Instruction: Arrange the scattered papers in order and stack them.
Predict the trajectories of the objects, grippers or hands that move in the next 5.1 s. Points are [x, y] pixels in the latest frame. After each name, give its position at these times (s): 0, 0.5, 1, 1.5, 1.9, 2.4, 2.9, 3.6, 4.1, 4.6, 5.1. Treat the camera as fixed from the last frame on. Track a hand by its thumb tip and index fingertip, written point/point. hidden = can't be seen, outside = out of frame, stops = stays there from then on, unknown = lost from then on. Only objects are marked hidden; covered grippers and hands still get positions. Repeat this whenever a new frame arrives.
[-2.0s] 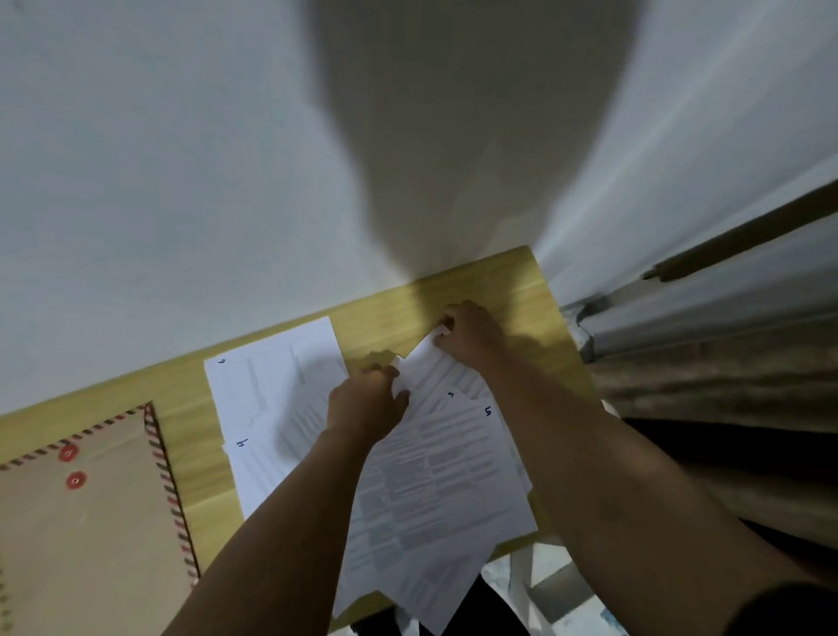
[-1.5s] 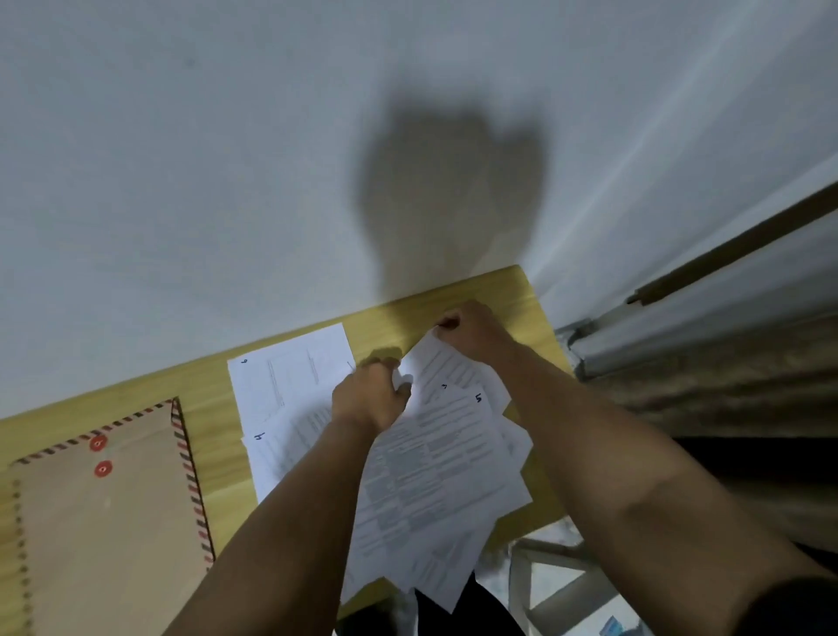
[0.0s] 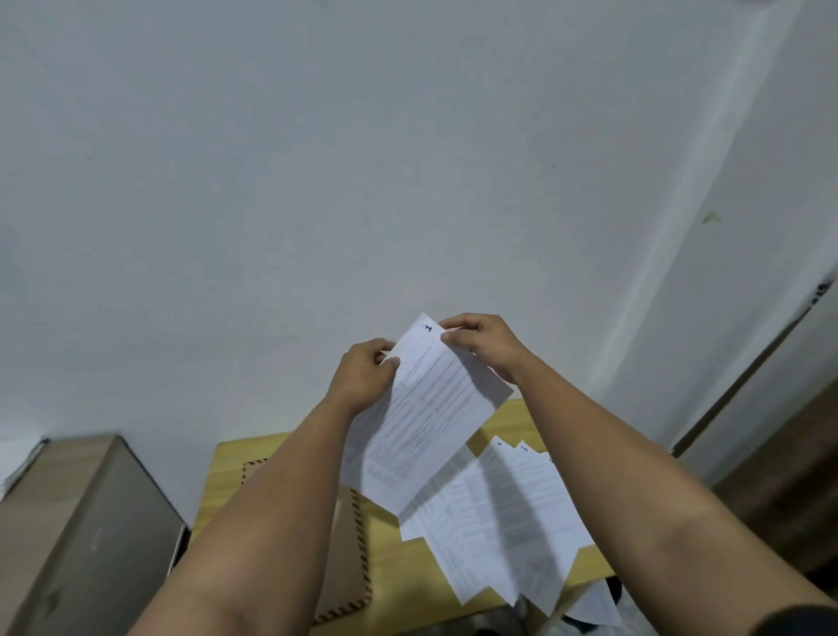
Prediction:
printed sheet numbered 1: [419, 417] [427, 423] [440, 469] [440, 454] [442, 452] [447, 451] [450, 433] [403, 405] [396, 413] stops
printed sheet numbered 2: [498, 450] [498, 450] [498, 450] [493, 451] [498, 449] [497, 443] [494, 398] [421, 307] [475, 369] [481, 385] hidden
left hand: [391, 361]/[397, 361] [406, 367]/[417, 343] [423, 410]/[434, 394] [432, 418]/[441, 404] [426, 417]/[436, 403] [431, 417]/[440, 402] [421, 399]/[435, 377] [372, 344]/[388, 311] [368, 350]/[389, 313] [369, 351]/[381, 317] [368, 346]/[373, 309]
right hand: [443, 338]/[440, 329] [451, 355]/[447, 346] [505, 417]/[501, 412] [505, 438]/[502, 442] [510, 437]/[504, 438] [503, 428]/[501, 430] [486, 367]/[480, 365] [420, 296]/[414, 297] [409, 308]/[402, 310] [407, 310]/[401, 312] [408, 322]/[403, 308]

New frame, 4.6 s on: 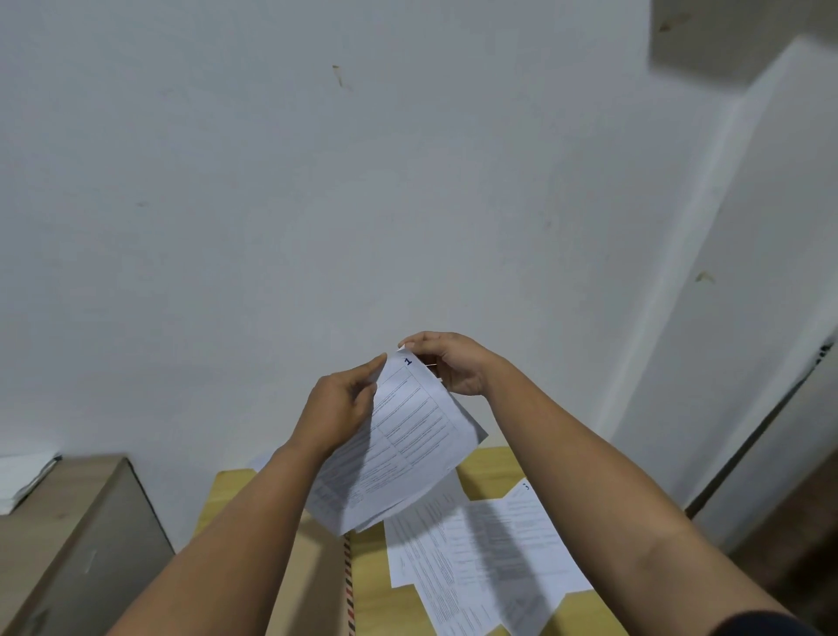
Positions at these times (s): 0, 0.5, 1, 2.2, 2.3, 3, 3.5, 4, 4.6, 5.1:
printed sheet numbered 1: [393, 443] [388, 441] [389, 444] [460, 494] [465, 491] [476, 475] [470, 459] [434, 458] [399, 450] [401, 440]
printed sheet numbered 3: [529, 482] [529, 482] [529, 482] [529, 482] [529, 482] [546, 392] [560, 340] [495, 376] [465, 418] [472, 425]
printed sheet numbered 5: [511, 551] [511, 551] [511, 551] [528, 549] [531, 550] [518, 546] stops
left hand: [368, 386]/[382, 355] [367, 381]/[374, 347] [369, 380]/[374, 346] [438, 450]/[448, 437] [443, 449]/[452, 437] [452, 444]/[463, 431] [439, 424]/[452, 409] [405, 399]/[421, 379] [377, 381]/[389, 359] [374, 370]/[377, 371]
right hand: [406, 350]/[400, 351] [406, 360]/[403, 347] [405, 364]/[401, 344] [560, 512]/[565, 507] [552, 502]/[557, 500] [526, 472]/[527, 474] [516, 425]/[514, 424] [470, 356]/[467, 357] [414, 353]/[405, 360] [403, 355]/[402, 357]

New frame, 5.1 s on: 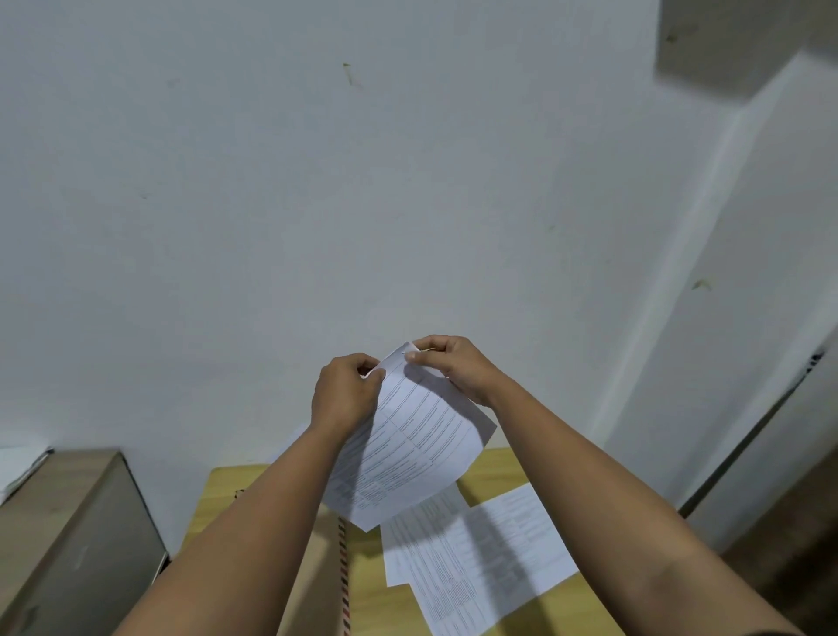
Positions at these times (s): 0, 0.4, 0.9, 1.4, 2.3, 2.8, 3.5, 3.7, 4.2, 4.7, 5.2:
printed sheet numbered 1: [403, 439] [395, 451] [399, 443] [410, 467] [456, 445] [444, 440] [438, 467] [446, 465] [459, 508] [463, 496] [457, 491]
printed sheet numbered 5: [508, 548] [508, 548] [508, 548] [508, 548] [508, 548] [508, 548] [508, 548] [508, 548] [527, 543] [521, 559] [519, 546]
left hand: [377, 369]/[380, 370] [382, 370]/[376, 376] [382, 377]/[384, 343] [390, 375]/[393, 338] [437, 376]/[449, 354] [433, 379]/[445, 367] [422, 392]/[435, 358] [427, 397]/[439, 365] [433, 452]/[445, 436] [436, 457]/[449, 439] [431, 450]/[440, 438]
right hand: [408, 354]/[406, 357] [416, 368]/[410, 361] [428, 370]/[422, 346] [432, 361]/[423, 341] [460, 353]/[458, 354] [460, 356]/[460, 361] [455, 366]/[449, 353] [462, 375]/[457, 364] [546, 503]/[547, 499] [532, 501]/[547, 488] [540, 493]/[540, 494]

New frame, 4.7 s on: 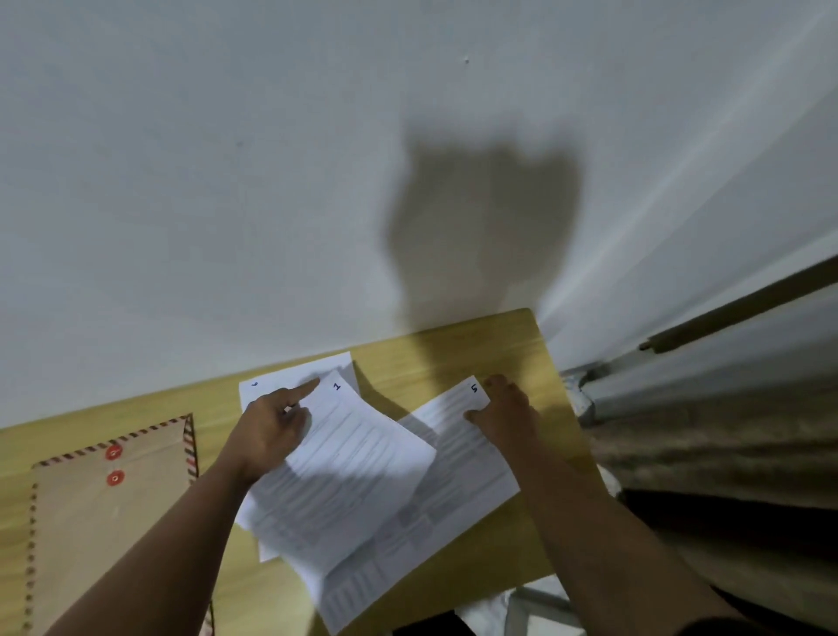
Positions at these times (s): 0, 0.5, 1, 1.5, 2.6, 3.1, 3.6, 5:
printed sheet numbered 1: [340, 475] [332, 464] [255, 482] [149, 476] [96, 537] [95, 541] [78, 578] outside
printed sheet numbered 4: [351, 590] [351, 590] [351, 590] [351, 590] [328, 562] [330, 560] [330, 562] outside
printed sheet numbered 5: [445, 479] [443, 466] [432, 414] [442, 430] stops
left hand: [300, 410]/[320, 381] [288, 405]/[307, 375] [196, 432]/[207, 400] [62, 448]/[62, 413] outside/[4, 464] [0, 518]/[12, 467] outside outside
right hand: [463, 415]/[488, 389] [476, 401]/[477, 400] [503, 356]/[494, 347] [387, 418]/[380, 399] [297, 496]/[282, 450] [290, 497]/[280, 455] [273, 482]/[268, 460] outside

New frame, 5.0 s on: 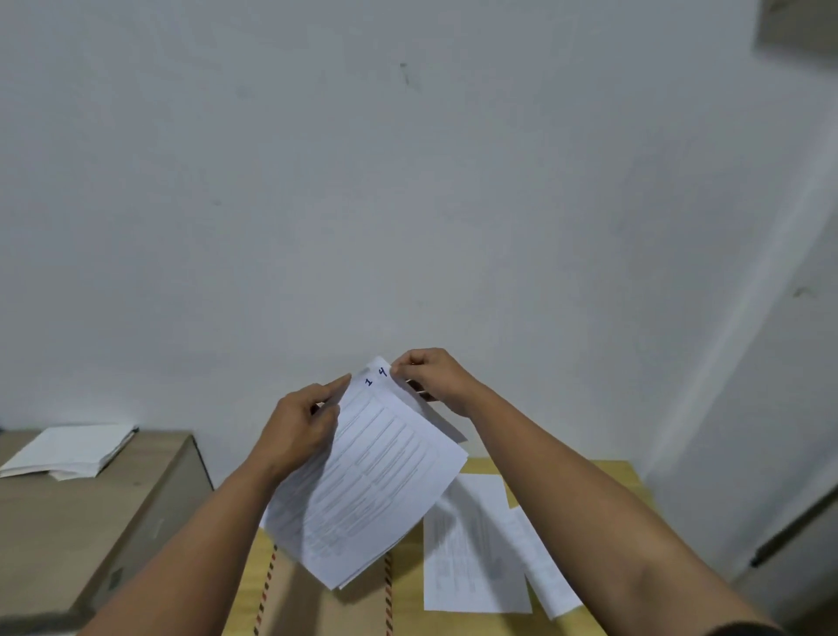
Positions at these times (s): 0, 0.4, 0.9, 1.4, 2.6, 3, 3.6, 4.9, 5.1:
printed sheet numbered 1: [367, 479] [361, 484] [359, 484] [368, 484] [469, 504] [497, 484] [503, 467] [414, 495] [407, 504]
printed sheet numbered 4: [426, 413] [448, 440] [449, 444] hidden hidden hidden hidden hidden hidden
printed sheet numbered 5: [543, 561] [543, 561] [543, 561] [543, 561] [543, 561] [565, 567] [567, 582] [518, 464] [517, 479]
left hand: [332, 407]/[349, 374] [326, 404]/[342, 368] [326, 402]/[342, 368] [346, 396]/[351, 356] [450, 438]/[462, 419] [469, 443]/[480, 427] [477, 431]/[493, 416] [387, 424]/[418, 401] [379, 430]/[407, 408]
right hand: [393, 372]/[393, 379] [382, 372]/[378, 377] [378, 373]/[374, 381] [387, 378]/[380, 370] [496, 434]/[492, 428] [581, 498]/[596, 487] [584, 508]/[604, 497] [443, 395]/[452, 422] [437, 417]/[428, 418]

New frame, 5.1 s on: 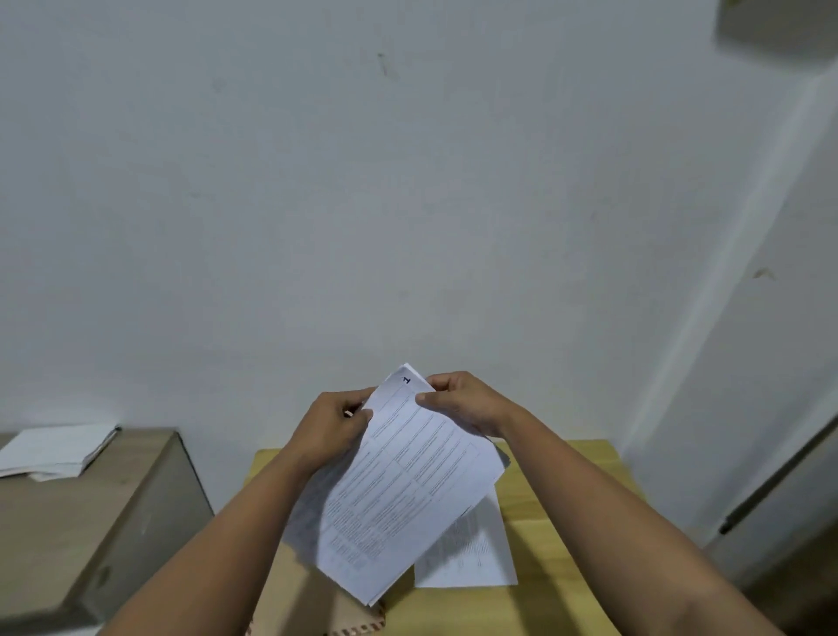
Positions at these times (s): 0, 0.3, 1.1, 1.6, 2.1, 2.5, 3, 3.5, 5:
printed sheet numbered 1: [395, 483] [408, 475] [418, 451] [387, 470] [383, 470] [388, 460] [374, 454] [380, 457] [525, 482]
printed sheet numbered 6: [469, 548] [469, 548] [469, 548] [455, 527] [448, 514] [453, 452] [376, 351] hidden hidden
left hand: [366, 414]/[393, 391] [387, 414]/[376, 419] [391, 425]/[418, 398] [367, 444]/[385, 423] [364, 444]/[383, 421] [363, 434]/[385, 409] [343, 404]/[342, 373] [348, 402]/[364, 385] [485, 459]/[483, 455]
right hand: [422, 399]/[413, 401] [430, 403]/[422, 405] [472, 425]/[474, 420] [458, 484]/[456, 456] [466, 462]/[455, 453] [433, 408]/[447, 420] [413, 384]/[406, 395] [419, 391]/[410, 391] [552, 484]/[554, 479]

